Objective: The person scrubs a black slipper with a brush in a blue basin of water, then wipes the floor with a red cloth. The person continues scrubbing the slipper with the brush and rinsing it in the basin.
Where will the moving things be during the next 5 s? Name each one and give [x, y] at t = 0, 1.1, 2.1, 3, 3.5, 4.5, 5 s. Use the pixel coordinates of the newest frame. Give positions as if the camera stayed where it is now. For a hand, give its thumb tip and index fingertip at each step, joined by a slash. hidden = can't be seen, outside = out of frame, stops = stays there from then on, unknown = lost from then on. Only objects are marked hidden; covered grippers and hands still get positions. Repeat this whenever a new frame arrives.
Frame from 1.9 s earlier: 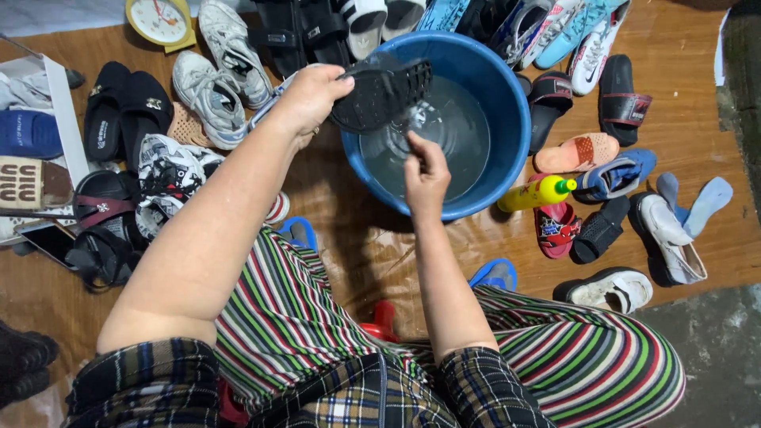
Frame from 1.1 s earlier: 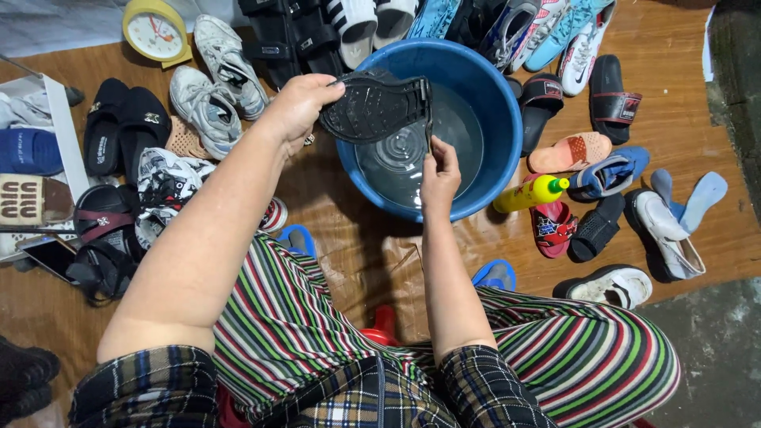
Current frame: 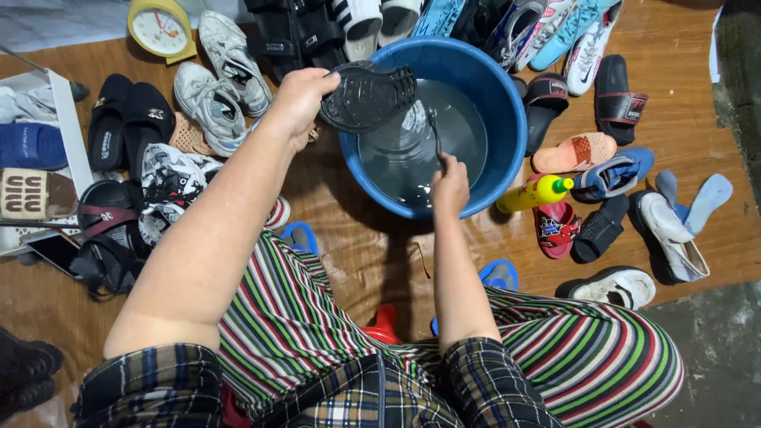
black slipper with perforated strap: [369, 96] [371, 104] [368, 84] [379, 83] [385, 70] [385, 85] [372, 79]
thin black and yellow brush: [436, 138] [432, 123] [415, 121] [428, 118] [397, 130] [428, 180] [410, 123]
left hand: [333, 79]/[344, 84] [336, 82]/[347, 82] [328, 67]/[338, 64] [337, 71]/[350, 67] [349, 79]/[359, 75] [354, 87]/[364, 86] [346, 74]/[358, 74]
right hand: [441, 173]/[442, 155] [441, 158]/[439, 135] [422, 157]/[423, 135] [435, 157]/[437, 133] [400, 162]/[401, 137] [442, 188]/[437, 178] [416, 153]/[416, 128]

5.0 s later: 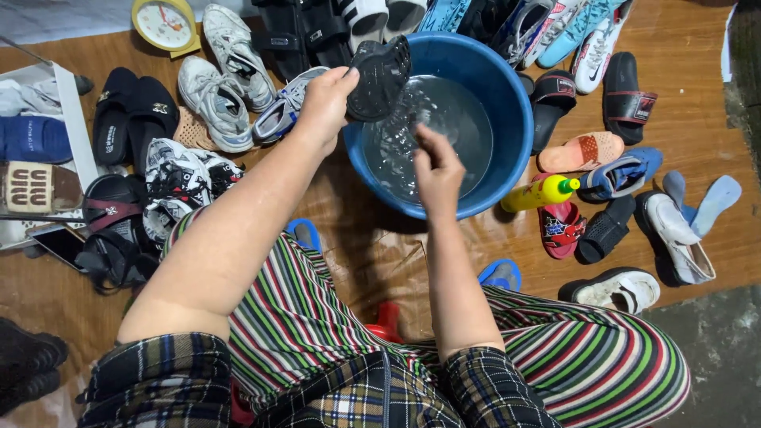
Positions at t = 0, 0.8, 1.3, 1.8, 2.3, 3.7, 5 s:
black slipper with perforated strap: [378, 80] [364, 75] [377, 75] [393, 81] [394, 89] [393, 104] [397, 95]
thin black and yellow brush: [415, 124] [377, 139] [388, 136] [412, 124] [430, 120] [440, 120] [419, 116]
right hand: [421, 153]/[421, 128] [394, 172]/[387, 149] [405, 170]/[399, 146] [415, 158]/[417, 135] [428, 156]/[434, 135] [448, 153]/[448, 131] [423, 155]/[425, 130]

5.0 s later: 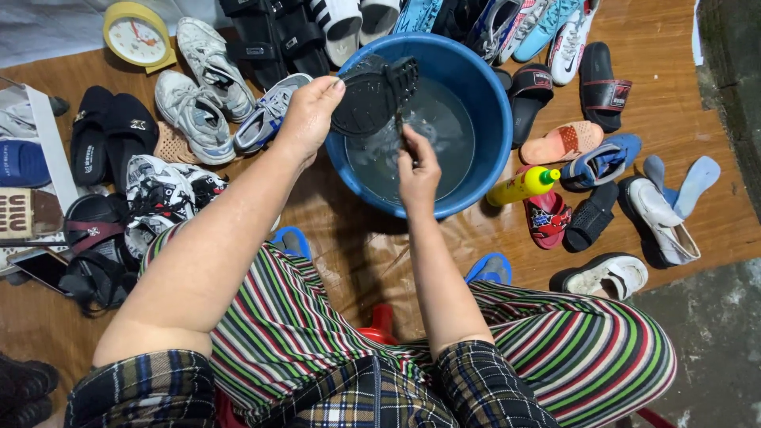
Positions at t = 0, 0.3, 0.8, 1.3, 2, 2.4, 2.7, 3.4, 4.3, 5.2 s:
black slipper with perforated strap: [373, 97] [372, 98] [367, 91] [359, 78] [358, 80] [383, 79] [387, 105] [365, 115] [371, 120] [361, 110]
thin black and yellow brush: [398, 117] [399, 122] [388, 128] [369, 130] [410, 137] [418, 129] [429, 130] [433, 114] [431, 139] [406, 127]
left hand: [339, 86]/[352, 88] [340, 85]/[352, 87] [333, 81]/[346, 83] [313, 67]/[330, 64] [298, 68]/[319, 71] [325, 95]/[307, 92] [341, 78]/[331, 90] [334, 123]/[327, 114] [341, 123]/[332, 110] [349, 108]/[335, 116]
right hand: [404, 156]/[405, 130] [404, 157]/[406, 132] [394, 162]/[394, 135] [380, 170]/[376, 145] [412, 166]/[414, 144] [423, 161]/[424, 134] [439, 159]/[434, 133] [454, 156]/[444, 130] [442, 166]/[442, 156] [409, 154]/[409, 136]

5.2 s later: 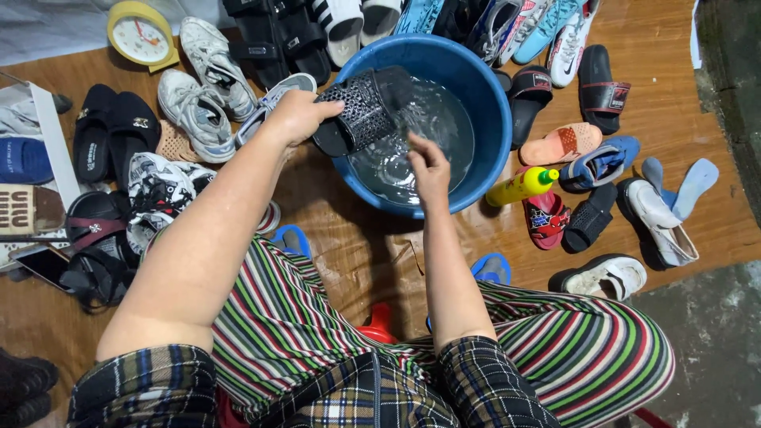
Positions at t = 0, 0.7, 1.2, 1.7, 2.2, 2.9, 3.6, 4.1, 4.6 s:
black slipper with perforated strap: [363, 111] [359, 129] [353, 128] [358, 133] [376, 127] [392, 129] [230, 173] [103, 208] [131, 221]
thin black and yellow brush: [407, 128] [425, 138] [408, 120] [409, 115] [357, 141] [387, 113] [236, 177] [122, 225] [146, 239]
left hand: [350, 108]/[336, 116] [346, 127]/[327, 129] [337, 127]/[320, 127] [345, 130]/[335, 129] [371, 119]/[351, 112] [376, 123]/[373, 120] unknown
right hand: [410, 155]/[409, 137] [436, 167]/[432, 155] [423, 153]/[420, 135] [416, 148]/[414, 134] [366, 159]/[366, 139] [443, 128]/[469, 118] [461, 131]/[463, 117] [399, 145]/[396, 134] [398, 144]/[395, 134]

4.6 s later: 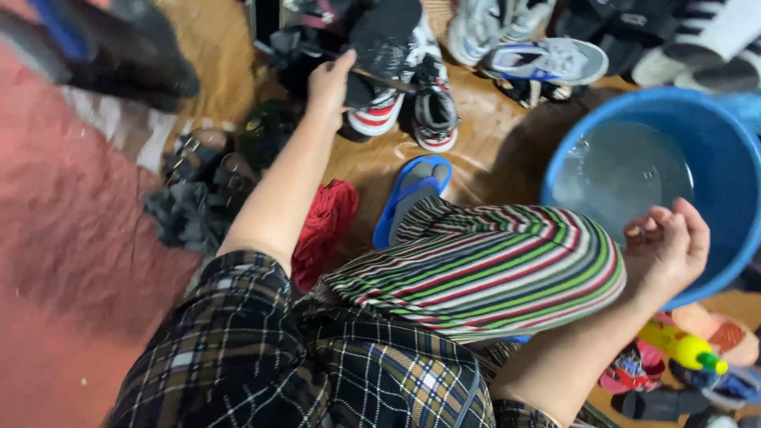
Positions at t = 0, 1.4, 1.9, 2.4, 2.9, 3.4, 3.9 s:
black slipper with perforated strap: [378, 50] [400, 48] stops
thin black and yellow brush: [380, 78] [396, 57] stops
red cloth: [323, 228] [325, 231] [410, 176] [714, 155] [510, 162] [494, 164] [488, 147]
left hand: [349, 56]/[353, 67] [320, 225]/[321, 218] [375, 113]/[368, 116] unknown
right hand: [679, 217]/[685, 206] [684, 200]/[689, 189] [707, 203]/[739, 170] [747, 121]/outside [494, 170]/[536, 138] [484, 153]/[523, 132] [471, 132]/[479, 113]

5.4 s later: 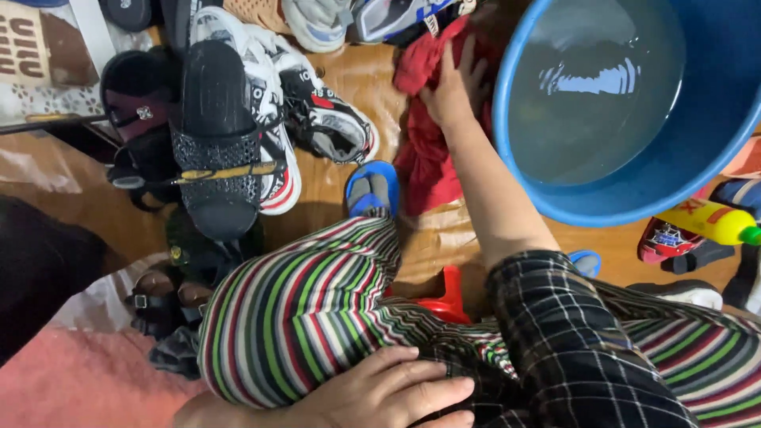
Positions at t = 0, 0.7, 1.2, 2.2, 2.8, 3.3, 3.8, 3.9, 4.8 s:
red cloth: [438, 125] [456, 221] [451, 213] [498, 226] [440, 233] [526, 218] [479, 208] [501, 203] [469, 220]
left hand: outside/[472, 406] outside/[478, 401] outside/[485, 400] outside/[553, 377] outside/[532, 379] outside/[540, 383] outside/[532, 377] outside/[531, 377] [508, 425]/[534, 356]
right hand: [423, 91]/[448, 40] [445, 225]/[432, 213] [445, 217]/[438, 202] [499, 228]/[510, 202] [429, 259]/[417, 231] [510, 200]/[542, 175] [481, 196]/[495, 163] [500, 186]/[511, 165] [445, 222]/[438, 210]

